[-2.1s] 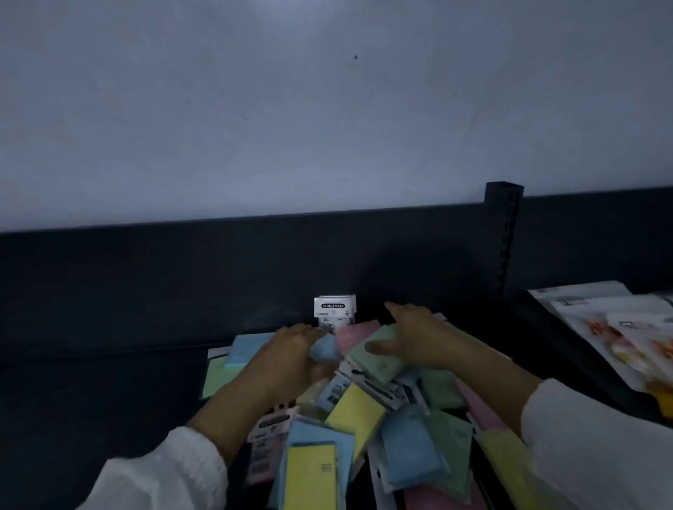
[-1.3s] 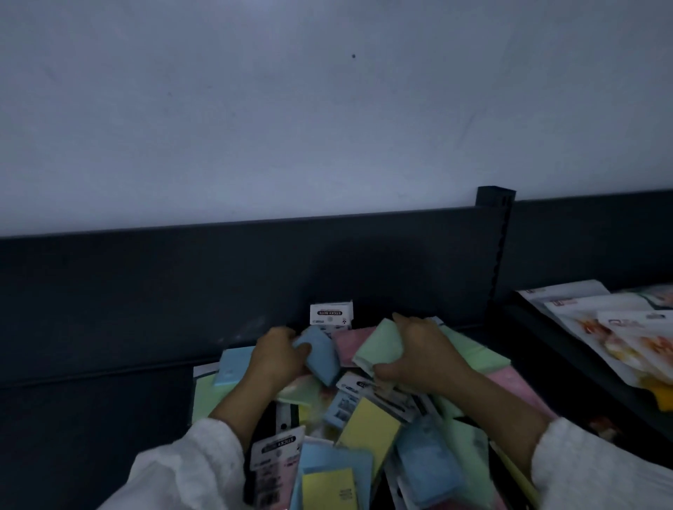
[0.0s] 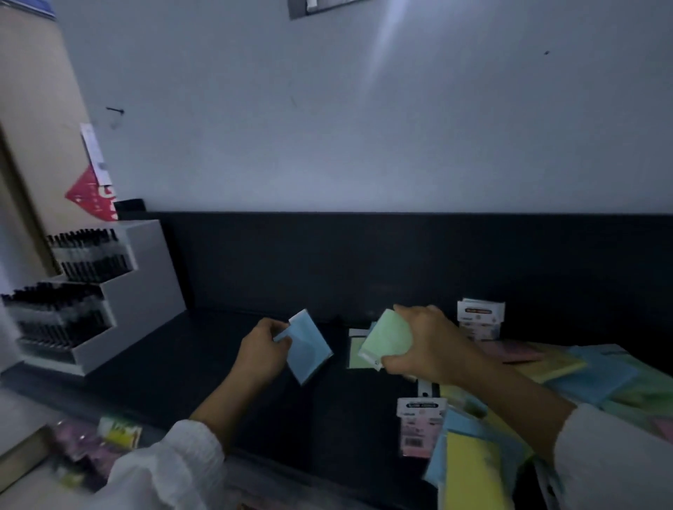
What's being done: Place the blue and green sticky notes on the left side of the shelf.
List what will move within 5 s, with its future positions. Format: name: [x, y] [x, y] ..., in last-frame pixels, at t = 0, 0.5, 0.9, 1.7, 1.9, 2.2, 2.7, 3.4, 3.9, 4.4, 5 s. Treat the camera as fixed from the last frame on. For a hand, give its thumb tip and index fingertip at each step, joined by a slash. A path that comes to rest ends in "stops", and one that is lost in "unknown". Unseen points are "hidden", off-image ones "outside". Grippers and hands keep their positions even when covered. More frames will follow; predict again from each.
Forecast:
blue sticky note pack: [306, 347] [226, 335] [207, 339] [184, 340] [184, 342] [186, 342] [179, 341] [169, 340] stops
green sticky note pack: [386, 339] [267, 335] [228, 344] [212, 347] [212, 348] [211, 349] [207, 348] [215, 348] stops
pink sticky note pack: [433, 342] [433, 342] [433, 342] [433, 342] [433, 342] [433, 342] [433, 342] [433, 342] [433, 342] [433, 345] [406, 307]
pink sticky note pack: [510, 350] [510, 350] [510, 350] [510, 350] [510, 350] [510, 350] [510, 350] [510, 350] [503, 351] [493, 355] [496, 318]
left hand: [285, 335]/[286, 326] [200, 325]/[200, 320] [176, 329]/[171, 327] [176, 346]/[183, 318] [175, 350]/[179, 319] [174, 350]/[181, 323] [170, 347]/[175, 323] [252, 363]/[266, 335] [413, 370]/[422, 341] [430, 358]/[429, 351] [375, 303]/[382, 315]
right hand: [378, 362]/[389, 316] [255, 353]/[275, 336] [209, 359]/[235, 336] [195, 361]/[228, 316] [213, 372]/[231, 320] [216, 365]/[210, 342] [189, 353]/[210, 342] [310, 354]/[327, 329] [489, 367]/[497, 346] [499, 362]/[505, 341] [522, 295]/[519, 319]

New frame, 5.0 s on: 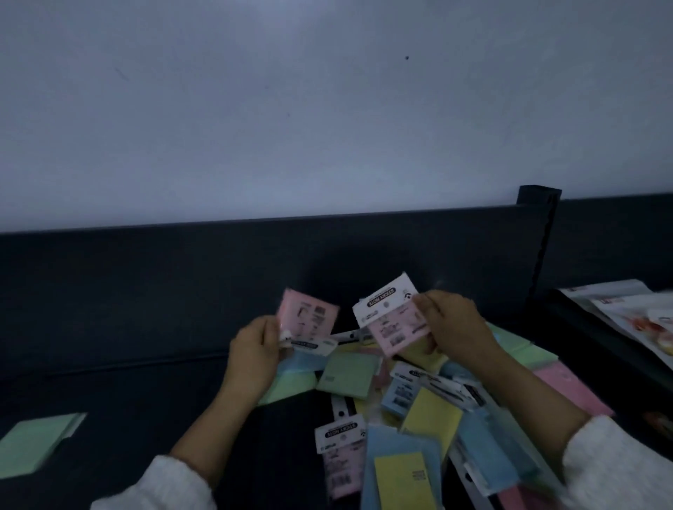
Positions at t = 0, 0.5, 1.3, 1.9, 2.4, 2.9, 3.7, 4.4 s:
pink sticky note pack: [307, 321] [214, 360] outside outside outside outside [161, 369] [140, 381]
pink sticky note pack: [392, 314] [301, 346] [132, 439] [110, 444] [124, 448] [103, 432] [122, 432] [122, 432]
left hand: [273, 327]/[283, 339] [161, 367]/[189, 367] outside outside outside outside [38, 446]/[66, 408] outside/[65, 410]
right hand: [417, 293]/[416, 315] [323, 329]/[316, 341] [183, 421]/[147, 433] [95, 468]/[118, 417] [123, 450]/[91, 431] [44, 449]/[115, 413] [141, 367]/[164, 364] [92, 408]/[120, 383]

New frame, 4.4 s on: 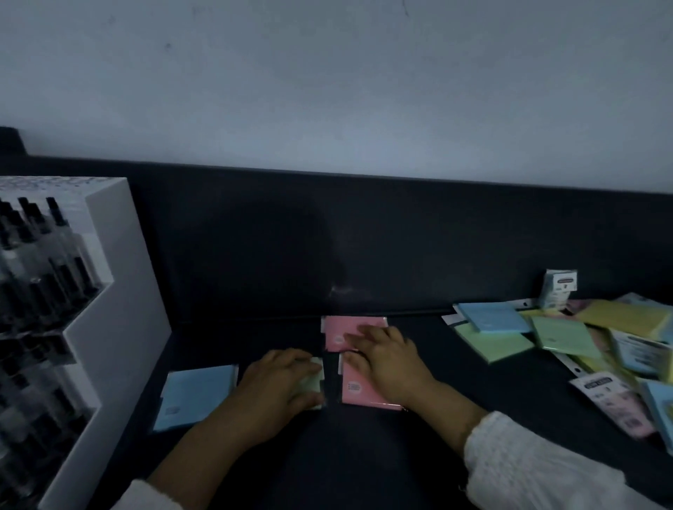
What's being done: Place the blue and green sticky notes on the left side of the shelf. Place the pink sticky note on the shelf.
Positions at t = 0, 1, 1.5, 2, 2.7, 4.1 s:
yellow sticky note pack: [623, 317] [623, 317] [623, 317] [628, 313] [625, 275] [467, 368]
blue sticky note pack: hidden outside outside [668, 329] [636, 322] [493, 307]
left hand: [328, 401]/[330, 352] [501, 388]/[474, 384] outside outside/[645, 330] [638, 274]/[636, 273] [437, 383]/[467, 377]
right hand: [345, 353]/[344, 332] [501, 338]/[482, 310] outside outside/[659, 304] [663, 332]/[635, 305] [513, 302]/[502, 299]

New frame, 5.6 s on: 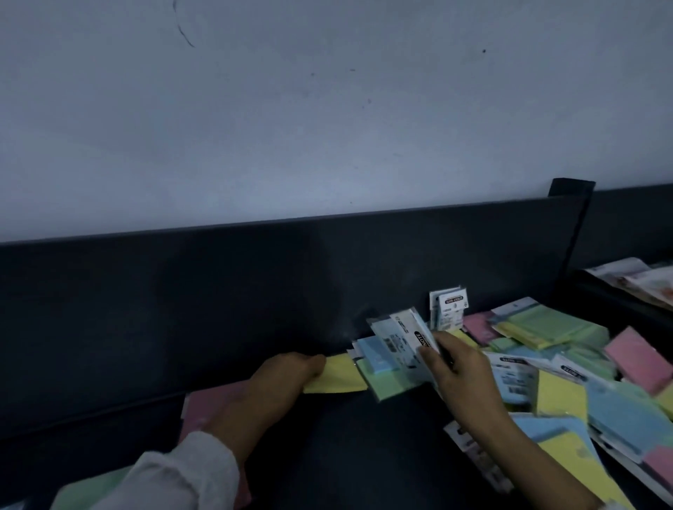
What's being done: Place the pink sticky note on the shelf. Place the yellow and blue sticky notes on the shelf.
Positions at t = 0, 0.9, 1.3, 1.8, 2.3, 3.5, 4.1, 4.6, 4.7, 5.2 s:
yellow sticky note pack: [335, 374] [310, 384] [305, 387] stops
blue sticky note pack: [406, 342] [375, 365] [331, 433] [332, 452] [277, 418] [53, 457] [27, 451] [2, 463] stops
left hand: [315, 379]/[315, 377] [294, 413]/[293, 374] [273, 412]/[284, 379] outside/[241, 466] [217, 497]/[230, 461] [19, 436]/[46, 392] [40, 475]/[35, 425] outside/[25, 507] outside/[52, 499] [548, 497]/[508, 438]
right hand: [422, 344]/[414, 335] [392, 366]/[381, 356] [340, 449]/[325, 425] outside/[329, 418] [252, 465]/[264, 401] [186, 425]/[182, 388] [204, 446]/[199, 410] [203, 483]/[201, 455] [202, 491]/[201, 452] [584, 437]/[551, 400]

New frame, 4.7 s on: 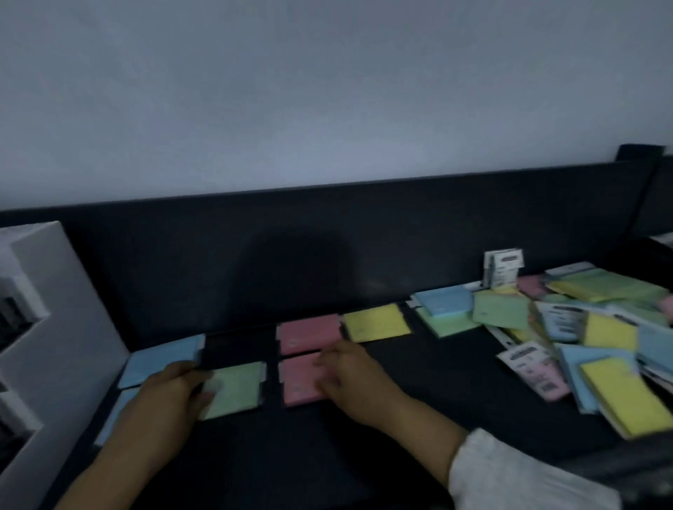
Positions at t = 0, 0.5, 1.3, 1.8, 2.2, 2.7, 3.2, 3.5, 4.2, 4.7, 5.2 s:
narrow yellow sticky note pack: [625, 395] [625, 395] [620, 379] [591, 314] [562, 302] [543, 299] [539, 263] [503, 295] [352, 382] [243, 395] [393, 381]
green sticky note pack with hang tab: [599, 284] [599, 284] [599, 284] [611, 281] [580, 288] [575, 290] [562, 244] [533, 254] [426, 286] [322, 305] [413, 296]
wide blue sticky note pack: [585, 366] [585, 366] [629, 370] [610, 326] [579, 315] [570, 318] [562, 314] stops
left hand: [214, 393]/[216, 371] [598, 388]/[565, 351] [649, 398]/[595, 306] [595, 307]/[592, 281] [574, 287]/[538, 268] [537, 274]/[519, 265] [534, 257]/[529, 256] [504, 296]/[495, 275] [347, 377]/[344, 384] [231, 382]/[224, 392] [385, 367]/[380, 370]
right hand: [317, 373]/[310, 353] [636, 354]/[607, 328] [664, 330]/[638, 299] [613, 295]/[595, 277] [633, 292]/[604, 263] [637, 284]/[600, 275] [603, 241]/[602, 250] [574, 252]/[564, 258] [455, 282]/[449, 285] [342, 305]/[339, 307] [430, 297]/[418, 293]

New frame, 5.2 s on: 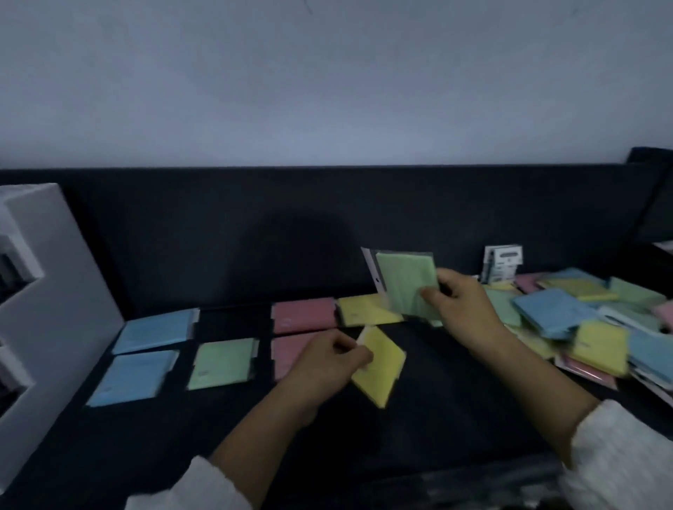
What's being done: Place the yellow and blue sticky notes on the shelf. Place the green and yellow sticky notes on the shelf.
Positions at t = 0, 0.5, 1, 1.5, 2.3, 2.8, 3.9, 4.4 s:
narrow yellow sticky note pack: [379, 365] [417, 414] [428, 421] [430, 414] stops
green sticky note pack with hang tab: [405, 284] [436, 297] [430, 300] [319, 318] [191, 302] [187, 317] [317, 317] hidden
left hand: [371, 351]/[366, 354] [415, 405]/[388, 422] [432, 426]/[430, 388] [306, 324]/[298, 311] [162, 348]/[171, 336] [162, 358]/[167, 328] [528, 360]/[524, 345] [619, 325]/[611, 295]
right hand: [422, 286]/[410, 281] [447, 301]/[436, 293] [440, 301]/[430, 300] [354, 348]/[330, 322] [230, 308]/[234, 305] [218, 329]/[226, 327] [619, 354]/[595, 327] outside

